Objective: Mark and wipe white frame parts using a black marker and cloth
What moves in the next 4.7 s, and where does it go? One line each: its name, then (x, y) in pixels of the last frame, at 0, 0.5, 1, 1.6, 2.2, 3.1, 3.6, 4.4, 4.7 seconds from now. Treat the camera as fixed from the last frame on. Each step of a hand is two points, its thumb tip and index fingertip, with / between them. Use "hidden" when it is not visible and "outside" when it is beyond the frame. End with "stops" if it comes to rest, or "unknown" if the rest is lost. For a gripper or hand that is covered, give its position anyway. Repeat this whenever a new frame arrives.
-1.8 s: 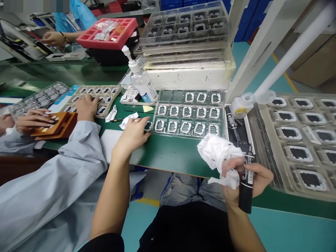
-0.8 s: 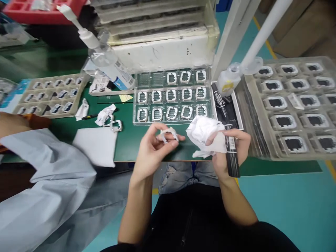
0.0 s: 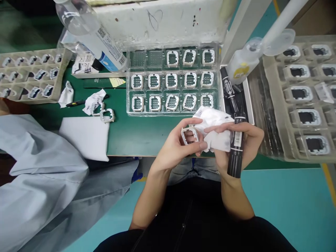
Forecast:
white square frame part: (190, 135) (188, 132) (194, 137) (194, 178) (193, 176) (198, 154) (194, 138) stops
black marker: (237, 146) (244, 148) (245, 152) (235, 148) (238, 149) (265, 146) (245, 155) (228, 151) (228, 150)
left hand: (213, 147)/(202, 124) (208, 135)/(195, 122) (220, 141)/(206, 131) (212, 168)/(211, 173) (211, 168)/(210, 174) (205, 154)/(205, 158) (206, 141)/(196, 131) (200, 139)/(204, 135) (200, 139)/(204, 135)
right hand: (208, 142)/(229, 131) (223, 140)/(234, 133) (221, 139)/(230, 145) (215, 138)/(230, 130) (218, 149)/(230, 130) (249, 135)/(249, 133) (219, 139)/(228, 143) (198, 140)/(210, 140) (200, 137)/(210, 140)

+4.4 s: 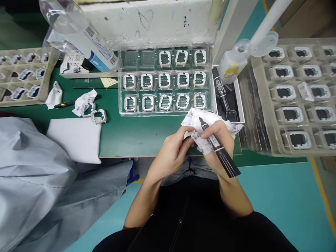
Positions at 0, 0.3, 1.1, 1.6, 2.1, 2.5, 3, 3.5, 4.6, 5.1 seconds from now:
white square frame part: (188, 137) (188, 135) (187, 136) (185, 135) (185, 134) (187, 135) (176, 137) (175, 136) (181, 139) (188, 136)
black marker: (219, 148) (219, 147) (225, 144) (215, 143) (211, 144) (220, 143) (224, 144) (221, 144) (241, 144) (220, 150)
left hand: (193, 138)/(197, 134) (193, 137)/(197, 133) (195, 137)/(196, 135) (195, 136)/(195, 133) (192, 138)/(192, 139) (192, 141)/(189, 146) (190, 138)/(187, 138) (198, 142)/(188, 134) (206, 143)/(195, 144) (195, 139)/(195, 137)
right hand: (191, 138)/(202, 138) (192, 135)/(203, 138) (194, 135)/(209, 135) (192, 133)/(202, 133) (193, 136)/(198, 134) (194, 129)/(206, 133) (200, 132)/(208, 130) (195, 136)/(211, 129) (222, 131)/(226, 131) (198, 135)/(198, 135)

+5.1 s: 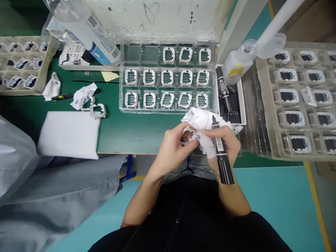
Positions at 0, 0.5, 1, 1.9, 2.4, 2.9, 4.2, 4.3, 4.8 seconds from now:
white square frame part: (189, 136) (190, 137) (191, 138) (192, 137) (189, 138) (189, 138) (184, 128) stops
black marker: (221, 151) (222, 150) (233, 151) (225, 150) (230, 150) (224, 151) (229, 155) (226, 153) (224, 156)
left hand: (196, 139)/(196, 137) (192, 139)/(195, 141) (195, 139)/(193, 142) (195, 139)/(196, 141) (198, 138)/(196, 139) (197, 139)/(195, 140) (199, 124)/(193, 122) (199, 123)/(193, 122) (197, 126)/(191, 125)
right hand: (200, 135)/(200, 135) (194, 138)/(197, 138) (205, 137)/(209, 137) (193, 138)/(204, 141) (201, 134)/(211, 139) (196, 136)/(205, 141) (207, 139)/(206, 119) (205, 138)/(206, 121) (198, 140)/(214, 144)

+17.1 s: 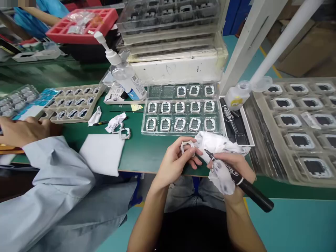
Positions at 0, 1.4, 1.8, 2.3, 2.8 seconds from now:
white square frame part: (189, 148) (195, 144) (194, 144) (192, 144) (189, 150)
left hand: (198, 145)/(197, 142) (199, 148)/(202, 147) (199, 148)/(202, 141) (198, 148)/(200, 145) (194, 149)/(198, 149)

